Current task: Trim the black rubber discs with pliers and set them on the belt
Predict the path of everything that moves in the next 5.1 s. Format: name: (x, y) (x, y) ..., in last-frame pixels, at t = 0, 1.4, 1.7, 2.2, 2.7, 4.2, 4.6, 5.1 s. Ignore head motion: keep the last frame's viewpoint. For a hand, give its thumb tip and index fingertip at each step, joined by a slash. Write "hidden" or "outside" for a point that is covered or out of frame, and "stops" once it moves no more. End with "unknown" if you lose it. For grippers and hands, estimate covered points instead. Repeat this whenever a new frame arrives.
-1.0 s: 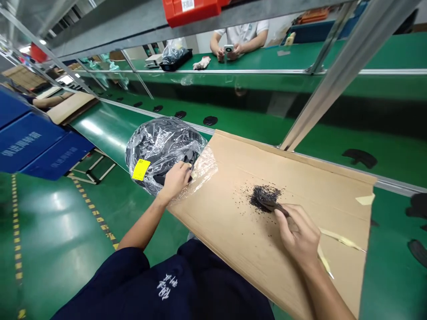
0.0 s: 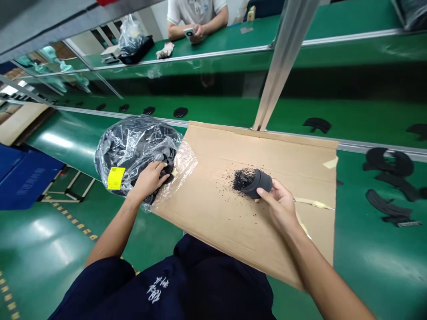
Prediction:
cream-handled cutting pliers: (304, 211) (304, 211) (304, 211) (304, 211) (304, 211) (304, 211) (304, 211) (294, 213)
curved black rubber piece: (258, 184) (259, 190) (251, 193) (251, 194) (255, 192) (245, 202) (244, 199) (237, 182)
black rubber disc: (166, 168) (239, 182) (241, 188) (245, 192) (250, 189) (241, 200) (240, 198) (235, 182)
left hand: (168, 173)/(168, 166) (239, 181)/(239, 175) (241, 183)/(243, 174) (242, 187)/(247, 177) (248, 184)/(253, 175) (249, 204)/(251, 199) (249, 205)/(254, 195) (240, 174)/(242, 173)
right hand: (256, 186)/(256, 180) (256, 190)/(258, 189) (249, 195)/(254, 194) (249, 195)/(253, 194) (253, 194)/(257, 193) (247, 201)/(247, 203) (247, 200)/(246, 200) (291, 219)/(298, 199)

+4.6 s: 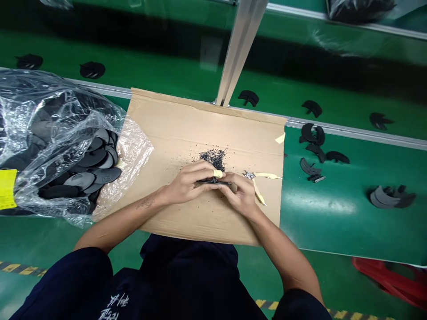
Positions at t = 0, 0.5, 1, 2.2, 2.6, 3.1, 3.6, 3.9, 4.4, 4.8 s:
cream-handled cutting pliers: (258, 182) (256, 184) (239, 169) (230, 174) (230, 170) (229, 186) (231, 179) (231, 180) (230, 182) (228, 183)
curved black rubber piece: (213, 181) (203, 164) (204, 167) (206, 168) (208, 166) (209, 171) (213, 174) (214, 175) stops
black rubber disc: (209, 181) (200, 164) (202, 167) (204, 168) (206, 166) (208, 171) (211, 174) (212, 175) stops
left hand: (219, 188)/(224, 176) (208, 155)/(208, 152) (213, 168)/(213, 161) (212, 173)/(213, 165) (212, 169)/(215, 161) (214, 176)/(215, 168) (210, 175)/(213, 172) (211, 176)/(213, 172) (211, 178)/(212, 173) (212, 179)/(210, 176)
right hand: (216, 182)/(216, 182) (253, 190)/(259, 171) (237, 176)/(233, 158) (225, 176)/(224, 165) (225, 172)/(228, 161) (225, 180)/(223, 174) (232, 175)/(228, 166) (230, 176)/(225, 168) stops

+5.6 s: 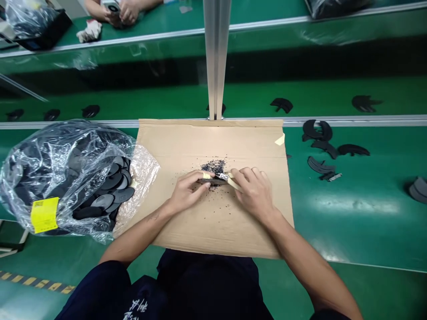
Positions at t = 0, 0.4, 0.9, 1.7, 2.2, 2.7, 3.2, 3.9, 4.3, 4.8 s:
cream-handled cutting pliers: (230, 180) (238, 187) (239, 186) (235, 185) (234, 193) (240, 179) (241, 176) (242, 172) (241, 177) (232, 185)
curved black rubber piece: (213, 181) (216, 187) (193, 132) (150, 112) stops
black rubber disc: (211, 181) (214, 187) (193, 132) (150, 112) stops
curved black rubber piece: (223, 108) (223, 108) (223, 108) (207, 108) (213, 190) (221, 184) (222, 184) (225, 178) (221, 178) (217, 185)
black rubber disc: hidden hidden hidden hidden hidden (119, 184) (177, 177) (214, 175) (214, 177) (214, 184)
left hand: (211, 182)/(214, 177) (215, 178)/(222, 182) (191, 133)/(199, 133) (201, 108)/(205, 105) (202, 182)/(207, 181) (107, 183)/(114, 181) (179, 173)/(179, 162) (214, 173)/(213, 163) (215, 173)/(214, 166) (218, 183)/(220, 179)
right hand: (233, 177)/(230, 172) (228, 184)/(229, 180) (237, 182)/(229, 175) (239, 181)/(230, 177) (220, 191)/(217, 180) (223, 180)/(229, 175) (225, 179)/(233, 174) (224, 174)/(231, 171) (224, 176)/(230, 174) (222, 183)/(224, 178)

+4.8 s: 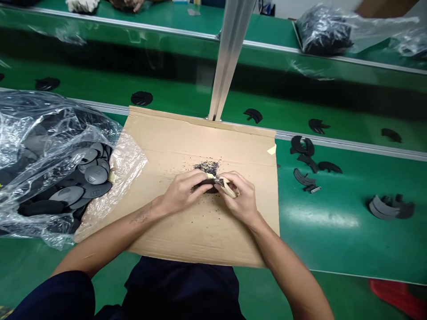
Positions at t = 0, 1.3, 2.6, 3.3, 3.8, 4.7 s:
right hand: (215, 184)/(218, 179) (216, 188)/(217, 188) (223, 184)/(216, 180) (227, 181)/(219, 178) (219, 185)/(220, 177) (228, 182)/(221, 180)

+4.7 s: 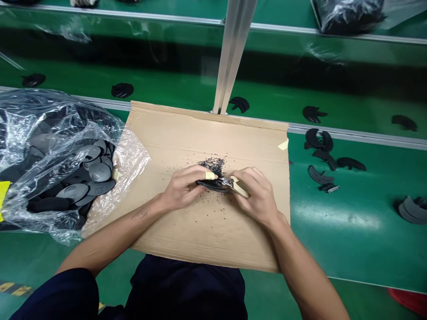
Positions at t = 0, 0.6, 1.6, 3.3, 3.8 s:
cream-handled cutting pliers: (236, 186) (235, 188) (233, 180) (230, 193) (236, 195)
curved black rubber piece: (213, 186) (213, 188) (212, 182) (166, 91) (166, 91)
black rubber disc: (211, 186) (211, 188) (210, 182) (166, 91) (166, 91)
curved black rubber piece: (240, 103) (240, 103) (240, 103) (226, 103) (209, 183)
left hand: (210, 182)/(217, 177) (211, 185)/(217, 179) (212, 183)/(218, 174) (215, 99)/(216, 100) (201, 172)/(199, 173)
right hand: (234, 181)/(226, 178) (230, 183)/(225, 178) (235, 176)/(231, 172) (235, 187)/(227, 184) (225, 189)/(218, 181)

